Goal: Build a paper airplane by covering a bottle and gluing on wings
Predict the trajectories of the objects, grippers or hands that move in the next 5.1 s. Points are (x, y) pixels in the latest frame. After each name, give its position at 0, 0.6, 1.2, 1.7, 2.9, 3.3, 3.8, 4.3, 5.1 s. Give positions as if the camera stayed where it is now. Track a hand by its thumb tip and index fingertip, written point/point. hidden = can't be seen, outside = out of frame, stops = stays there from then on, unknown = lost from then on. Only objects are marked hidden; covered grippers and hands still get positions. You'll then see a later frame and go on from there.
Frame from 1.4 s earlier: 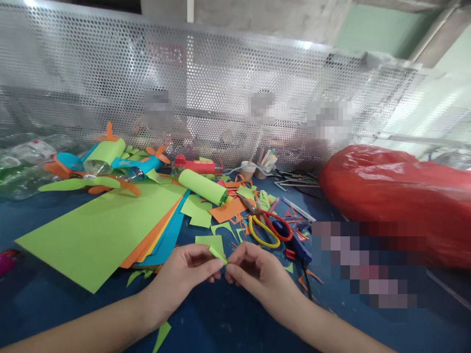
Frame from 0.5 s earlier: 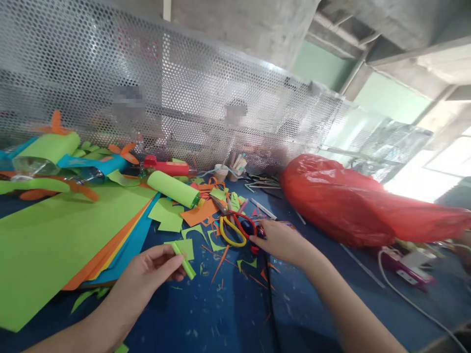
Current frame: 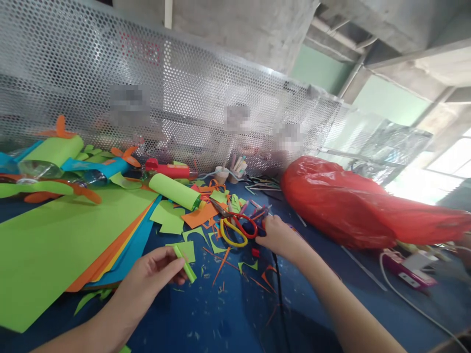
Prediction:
small green paper roll: (185, 264) (181, 252) (171, 240) (189, 265) (178, 245) (181, 249) (178, 243) (180, 247) (170, 230)
blue hot glue gun: (261, 224) (221, 222) (230, 228) (209, 242) (211, 258) (216, 261) (221, 265) (223, 266) (216, 270)
left hand: (191, 257)/(188, 264) (184, 247)/(181, 254) (173, 236)/(172, 227) (189, 258)/(194, 245) (179, 241)/(181, 230) (182, 246)/(183, 231) (178, 239)/(183, 227) (182, 243)/(187, 228) (170, 227)/(175, 214)
right hand: (261, 235)/(262, 229) (230, 230)/(225, 226) (231, 234)/(227, 236) (212, 254)/(212, 259) (208, 268)/(215, 275) (209, 270)/(222, 283) (211, 279)/(213, 270) (211, 280)/(211, 260) (206, 280)/(209, 290)

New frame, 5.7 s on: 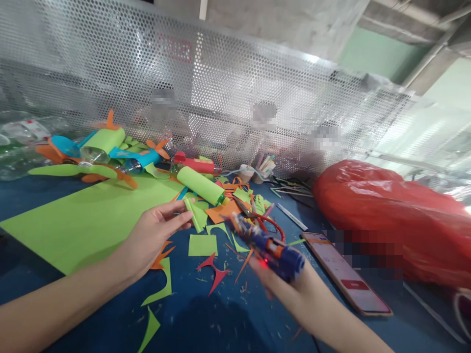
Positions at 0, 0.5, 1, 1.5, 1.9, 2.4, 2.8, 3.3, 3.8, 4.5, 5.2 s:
small green paper roll: (194, 215) (200, 232) (206, 242) (217, 256) (216, 259) (222, 272) (218, 271) (217, 258) (220, 256) (219, 266) (221, 267)
blue hot glue gun: (270, 250) (279, 221) (275, 216) (287, 232) stops
left hand: (195, 211)/(197, 211) (203, 227)/(206, 220) (208, 237)/(211, 230) (218, 253)/(216, 244) (214, 259)/(211, 257) (213, 271)/(216, 282) (211, 270)/(215, 278) (210, 258)/(209, 263) (207, 258)/(206, 264) (204, 267)/(217, 269) (206, 276)/(217, 271)
right hand: (248, 256)/(247, 260) (278, 230)/(284, 228) (270, 219)/(280, 221) (211, 284)/(223, 267) (228, 267)/(229, 270) (225, 276)/(219, 276) (224, 274)/(219, 275) (233, 262)/(227, 262) (235, 257)/(232, 260) (228, 270)/(225, 270) (229, 269)/(222, 270)

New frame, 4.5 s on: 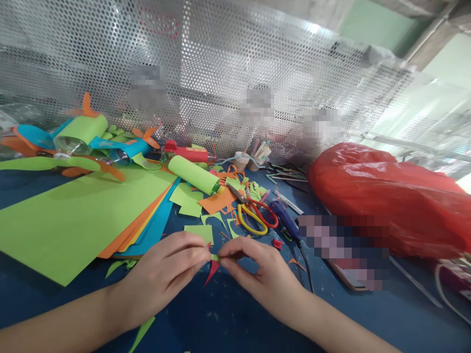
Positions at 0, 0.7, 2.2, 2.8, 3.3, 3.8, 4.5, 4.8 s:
small green paper roll: (214, 257) (217, 258) (219, 203) stops
small green paper piece: (199, 233) (199, 233) (209, 266) (213, 268) stops
left hand: (199, 258)/(213, 260) (201, 268)/(213, 262) (209, 281)/(210, 271) (206, 273)/(206, 278) (202, 272)/(208, 287) (205, 277)/(204, 287) (205, 275)/(205, 285) (206, 276)/(210, 285)
right hand: (224, 260)/(221, 261) (225, 259)/(218, 260) (222, 263)/(219, 268) (221, 287)/(223, 286) (225, 279)/(222, 280) (220, 284)/(219, 284) (220, 283)/(222, 284) (221, 279)/(222, 282)

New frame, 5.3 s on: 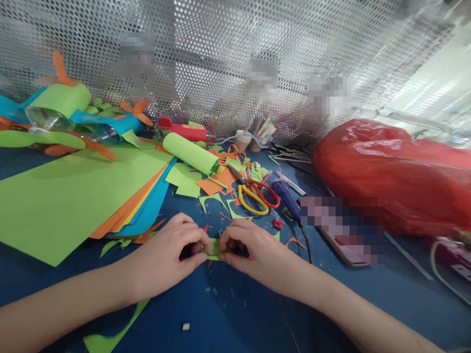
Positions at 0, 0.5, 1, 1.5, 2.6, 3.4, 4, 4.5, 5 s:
left hand: (201, 251)/(205, 256) (205, 255)/(208, 259) (209, 252)/(211, 260) (208, 252)/(210, 259) (209, 258)/(208, 265) (210, 253)/(212, 258) (209, 254)/(210, 260) (205, 257)/(210, 259) (208, 252)/(208, 260)

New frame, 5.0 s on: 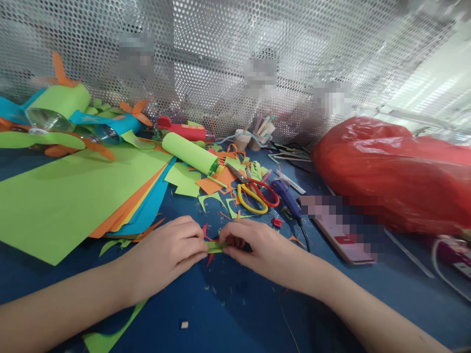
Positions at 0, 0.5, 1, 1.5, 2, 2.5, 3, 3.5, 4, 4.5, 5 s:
small green paper piece: (213, 247) (214, 247) (215, 245) (214, 244) (212, 243) (214, 243) (208, 231) (207, 227) (207, 229) (206, 228) (193, 208)
blue hot glue gun: (285, 195) (285, 195) (285, 195) (285, 195) (285, 195) (285, 195) (285, 195) (285, 195) (285, 195) (281, 191) (269, 189)
left hand: (207, 250)/(207, 258) (209, 246)/(212, 253) (203, 248)/(209, 253) (206, 244)/(209, 251) (206, 243)/(207, 240) (204, 239)/(204, 246) (205, 225)/(203, 222) (206, 221)/(206, 220) (205, 218)/(204, 220) (203, 216)/(204, 219) (191, 201)/(189, 202)
right hand: (228, 247)/(222, 248) (228, 246)/(223, 252) (228, 246)/(221, 252) (224, 245)/(222, 246) (226, 246)/(224, 246) (225, 245)/(225, 247) (224, 237)/(221, 241) (216, 233)/(220, 240) (253, 194)/(255, 192) (281, 198)/(287, 200) (250, 204)/(253, 215)

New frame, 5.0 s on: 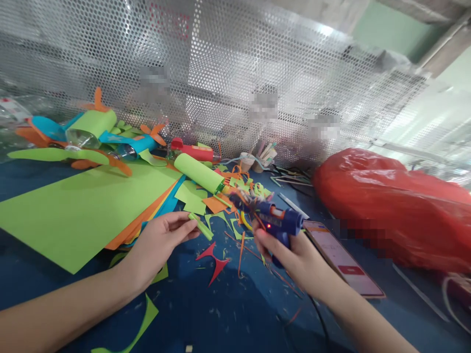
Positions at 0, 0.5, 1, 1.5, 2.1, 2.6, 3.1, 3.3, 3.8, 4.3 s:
small green paper piece: (202, 227) (204, 233) (205, 236) (205, 237) (206, 239) (204, 234) (198, 223) (197, 220) (202, 227) (212, 238)
blue hot glue gun: (274, 219) (250, 244) (253, 248) (247, 251) (247, 253) (247, 255) (250, 252) (251, 249) (271, 212) (263, 213)
left hand: (201, 220)/(198, 220) (203, 226)/(203, 228) (206, 228)/(205, 233) (206, 231)/(208, 232) (208, 231)/(213, 230) (204, 227)/(207, 229) (198, 217)/(197, 217) (195, 215)/(194, 215) (201, 220)/(203, 219) (209, 232)/(212, 226)
right hand: (255, 227)/(257, 238) (235, 258)/(232, 255) (238, 261)/(235, 259) (234, 262)/(231, 259) (235, 266)/(239, 271) (235, 266)/(240, 275) (239, 264)/(246, 274) (240, 262)/(245, 272) (269, 220)/(277, 222) (244, 229)/(252, 220)

